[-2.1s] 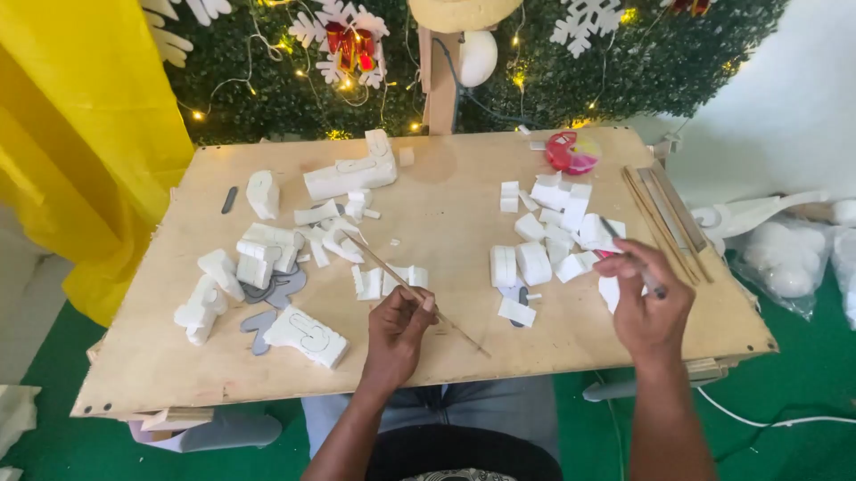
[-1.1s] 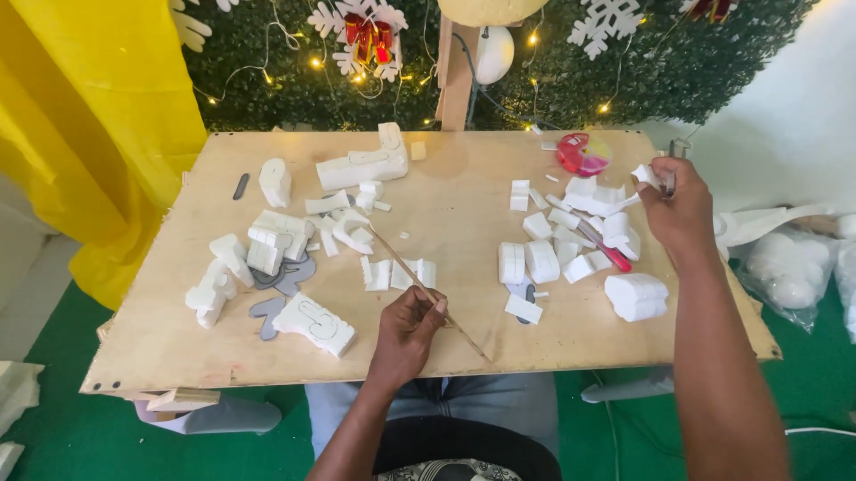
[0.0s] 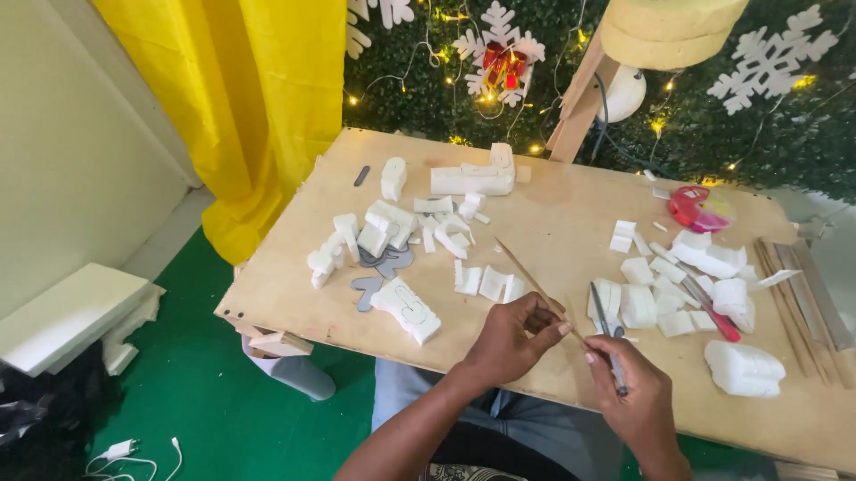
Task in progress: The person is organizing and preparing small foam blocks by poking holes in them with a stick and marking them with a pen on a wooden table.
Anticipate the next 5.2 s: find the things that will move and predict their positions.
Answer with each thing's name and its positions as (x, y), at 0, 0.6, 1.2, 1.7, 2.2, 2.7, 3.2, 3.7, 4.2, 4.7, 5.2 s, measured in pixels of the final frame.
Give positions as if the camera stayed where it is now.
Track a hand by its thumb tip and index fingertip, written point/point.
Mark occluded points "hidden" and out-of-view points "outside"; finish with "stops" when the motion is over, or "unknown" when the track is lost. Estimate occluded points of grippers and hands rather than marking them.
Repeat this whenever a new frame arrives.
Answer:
thin wooden stick: (546, 297) (572, 303) (582, 300) (609, 292) (603, 290) (602, 290) (600, 290) (598, 289) (595, 287) (551, 304) (529, 302)
grey pen: (609, 339) (637, 349) (644, 352) (660, 353) (657, 350) (656, 350) (655, 349) (655, 348) (653, 348) (618, 362) (604, 365)
rounded white foam block: (393, 172) (393, 172) (397, 167) (493, 221) (555, 308) (552, 323) (539, 319) (550, 315) (553, 321) (554, 329) (554, 329)
left hand: (567, 328)/(558, 324) (413, 185)/(405, 181) (393, 183)/(384, 162) (469, 229)/(473, 219) (538, 315)/(550, 293) (568, 350)/(552, 309) (541, 344)/(526, 310) (554, 333)/(532, 315) (551, 342)/(530, 345) (540, 323)/(543, 316) (540, 307)/(536, 303)
right hand: (591, 356)/(589, 343) (617, 362)/(618, 348) (624, 364)/(622, 351) (634, 361)/(640, 351) (634, 360)/(638, 349) (634, 360)/(635, 348) (633, 359)/(634, 349) (630, 359)/(632, 347) (630, 359)/(632, 346) (592, 378)/(597, 364) (575, 381)/(583, 366)

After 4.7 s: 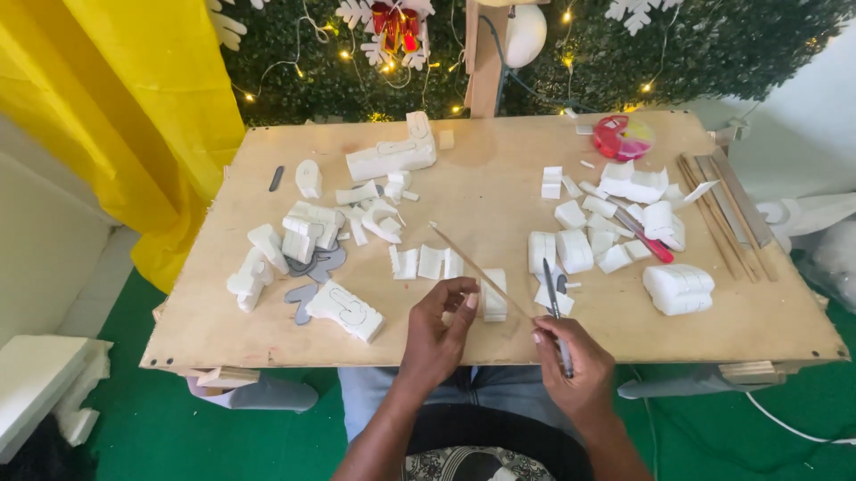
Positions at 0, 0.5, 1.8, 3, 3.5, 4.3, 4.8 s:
thin wooden stick: (484, 274) (460, 278) (481, 273) (495, 275) stops
grey pen: (558, 317) (543, 323) (549, 311) (523, 294) stops
left hand: (472, 298)/(477, 288) (469, 282)/(467, 277) (475, 255)/(469, 233) (488, 267)/(493, 249) stops
right hand: (536, 338)/(538, 323) (519, 346)/(524, 329) (524, 334)/(528, 319) (502, 318)/(506, 294) stops

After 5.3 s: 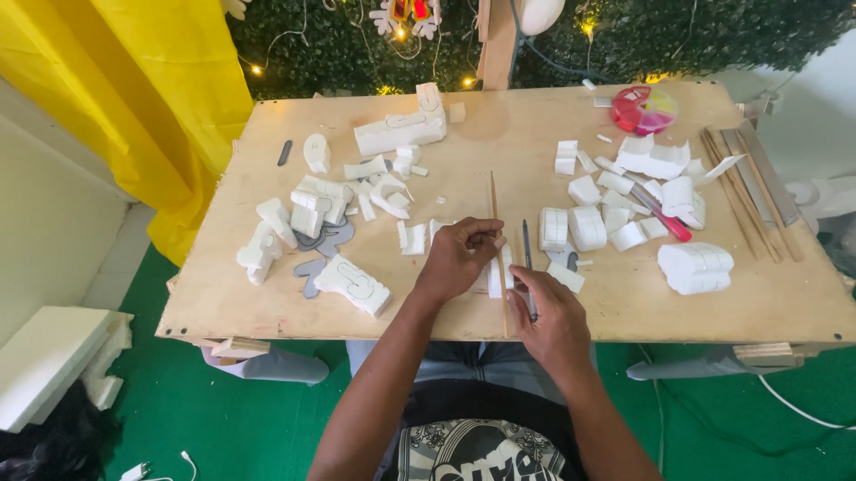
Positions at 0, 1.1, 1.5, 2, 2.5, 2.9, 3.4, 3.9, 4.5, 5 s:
thin wooden stick: (499, 254) (500, 254) (499, 254) (498, 255) (498, 256) (497, 255) (498, 255) (498, 255) (476, 230) (470, 234)
grey pen: (528, 270) (542, 274) (553, 274) (534, 276) (529, 275) (528, 290) (549, 290) (537, 260) (586, 278) (552, 284)
left hand: (499, 245)/(503, 226) (501, 241)/(503, 225) (500, 241)/(501, 227) (500, 241)/(502, 227) (495, 246)/(500, 228) (493, 247)/(500, 228) (492, 247)/(499, 227) (494, 248)/(500, 229) (476, 222)/(477, 207) (467, 219)/(467, 212)
right hand: (507, 292)/(511, 268) (531, 293)/(528, 266) (548, 285)/(538, 260) (531, 287)/(522, 266) (526, 285)/(511, 266) (524, 299)/(509, 282) (548, 292)/(531, 289) (536, 252)/(524, 265) (584, 285)/(571, 273) (540, 302)/(537, 280)

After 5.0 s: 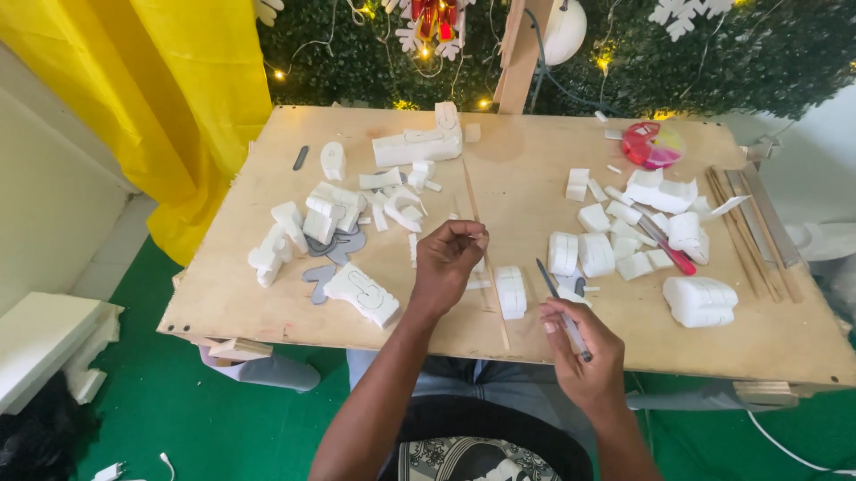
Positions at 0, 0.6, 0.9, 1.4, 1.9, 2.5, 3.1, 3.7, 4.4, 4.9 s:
thin wooden stick: (486, 254) (470, 253) (473, 261) (472, 267) (489, 288) (503, 253) (492, 258) (529, 249) (553, 243) (509, 256)
grey pen: (563, 309) (522, 285) (541, 276) (580, 279) (652, 289) (548, 299) (545, 304) (568, 304) (581, 301) (560, 303)
rounded white foam block: (511, 293) (503, 288) (506, 285) (552, 281) (620, 301) stops
rounded white foam block with drawn outline: (333, 160) (333, 160) (333, 160) (333, 160) (333, 160) (333, 160) (338, 168) (413, 173) (530, 294) (516, 299)
left hand: (484, 238)/(484, 232) (465, 238)/(464, 232) (468, 243)/(467, 240) (465, 254)/(464, 250) (491, 263)/(488, 262) (467, 238)/(458, 238) (352, 145)/(320, 147) (407, 183)/(403, 135) (504, 298)/(518, 269) (473, 312)/(499, 278)
right hand: (550, 325)/(548, 304) (505, 308)/(509, 281) (523, 295)/(528, 270) (556, 300)/(570, 277) (621, 307)/(643, 283) (534, 313)/(536, 297) (532, 315)/(534, 303) (551, 315)/(558, 301) (564, 310)/(568, 296) (545, 313)/(546, 300)

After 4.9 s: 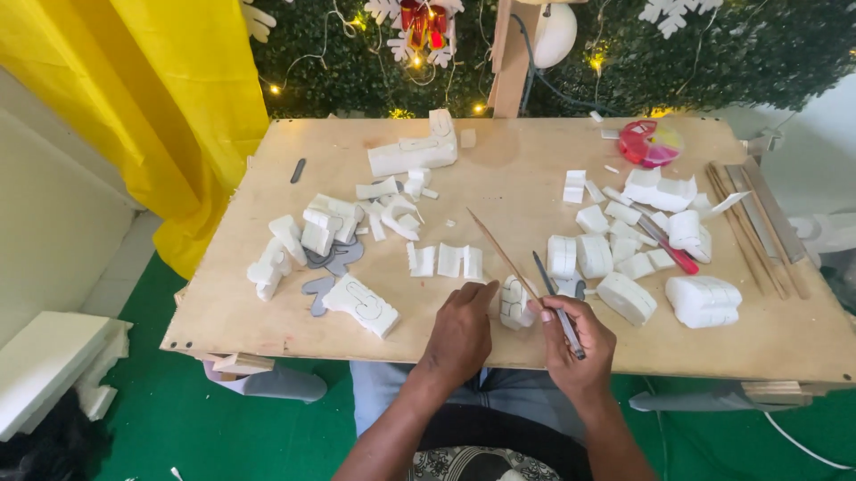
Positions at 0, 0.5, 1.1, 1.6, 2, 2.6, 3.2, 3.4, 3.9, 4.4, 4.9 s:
thin wooden stick: (506, 259) (514, 259) (490, 277) (504, 286) (505, 281) (502, 282) (500, 279) (499, 277) (505, 272) stops
grey pen: (558, 305) (566, 306) (551, 321) (556, 321) (544, 304) (536, 307) stops
left hand: (472, 317)/(497, 282) (490, 321)/(498, 316) (502, 281)/(496, 266) (502, 256)/(492, 228) (499, 252)/(498, 233) (492, 251)/(496, 234) (492, 250)/(495, 229) (497, 251)/(494, 232) (507, 241)/(494, 214) (509, 249)/(506, 236) (508, 250)/(507, 230)
right hand: (543, 316)/(544, 303) (549, 318)/(553, 304) (526, 336)/(531, 321) (542, 333)/(539, 318) (523, 324)/(529, 303) (521, 325)/(521, 306) stops

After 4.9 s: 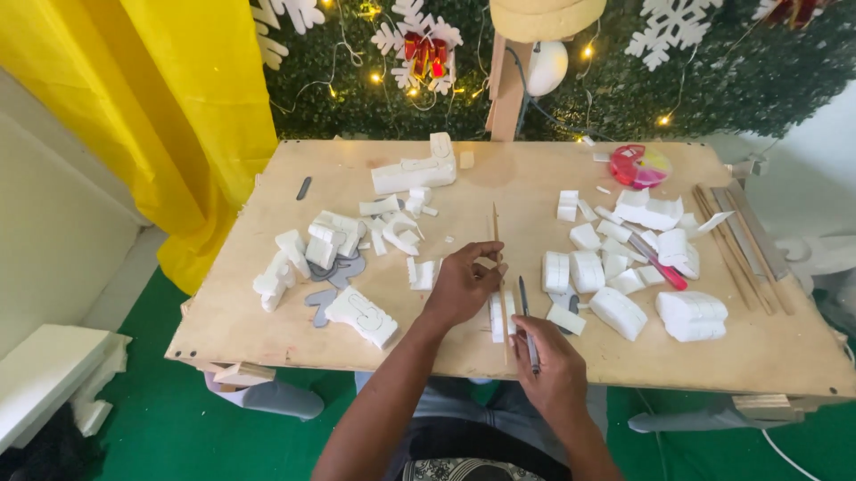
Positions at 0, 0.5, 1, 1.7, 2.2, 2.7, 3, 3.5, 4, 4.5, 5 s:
grey pen: (528, 323) (525, 322) (526, 322) (542, 319) (537, 320) (529, 318) (528, 316) (528, 330) (552, 342) (540, 321) (531, 310)
right hand: (515, 339)/(514, 319) (512, 338)/(513, 319) (512, 336)/(512, 319) (535, 333)/(531, 310) (529, 328)/(525, 309) (523, 326)/(517, 312) (520, 324)/(514, 308) (521, 342)/(515, 323) (545, 350)/(536, 337) (532, 324)/(524, 329) (520, 313)/(515, 321)

